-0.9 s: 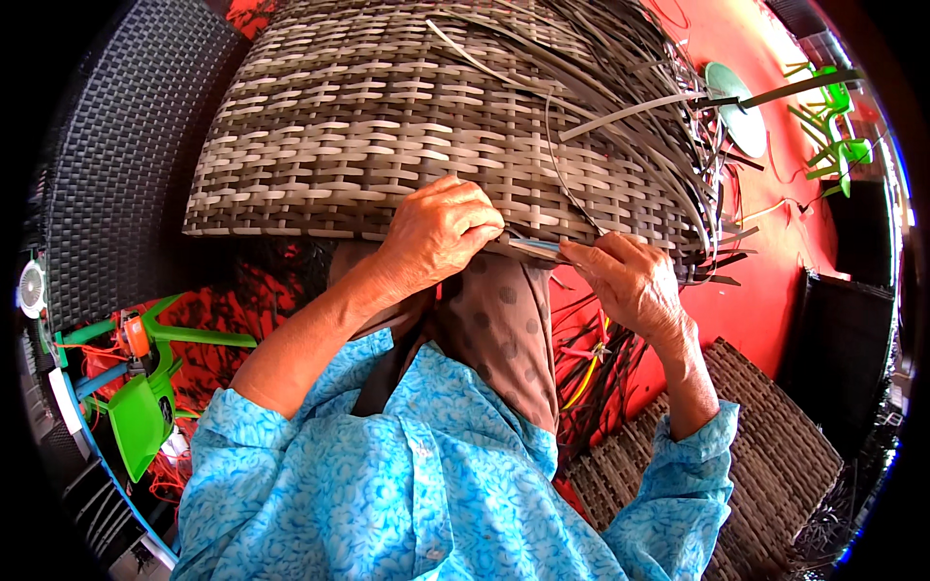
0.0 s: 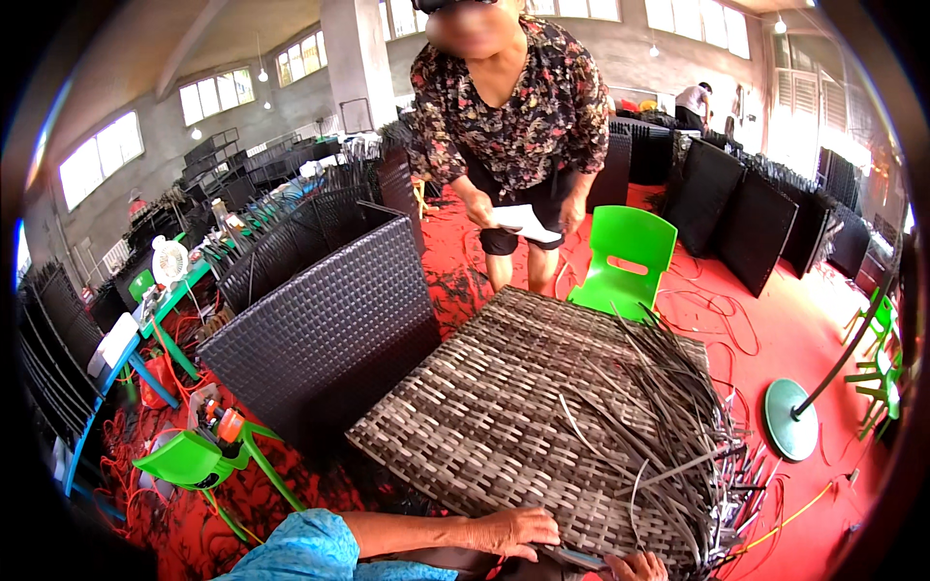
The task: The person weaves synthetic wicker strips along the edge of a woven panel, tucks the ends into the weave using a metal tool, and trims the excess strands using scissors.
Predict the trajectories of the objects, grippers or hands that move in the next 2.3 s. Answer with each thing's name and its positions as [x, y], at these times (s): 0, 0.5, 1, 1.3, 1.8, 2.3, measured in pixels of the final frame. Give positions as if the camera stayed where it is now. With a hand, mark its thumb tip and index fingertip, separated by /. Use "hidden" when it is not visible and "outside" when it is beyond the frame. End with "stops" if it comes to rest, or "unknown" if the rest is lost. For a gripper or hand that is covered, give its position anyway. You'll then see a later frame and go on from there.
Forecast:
flat metal tucking tool: [578, 558] [569, 560] [566, 562] [566, 556] [546, 556] outside
left hand: [534, 555]/[557, 539] [529, 557]/[544, 546] [524, 554]/[540, 545] [527, 552]/[545, 541] [529, 550]/[549, 540] [542, 567]/[554, 561]
right hand: [610, 573]/[616, 559] [603, 570]/[612, 560] [589, 569]/[592, 560] [585, 570]/[592, 555] [548, 567]/[559, 552] outside/[552, 572]

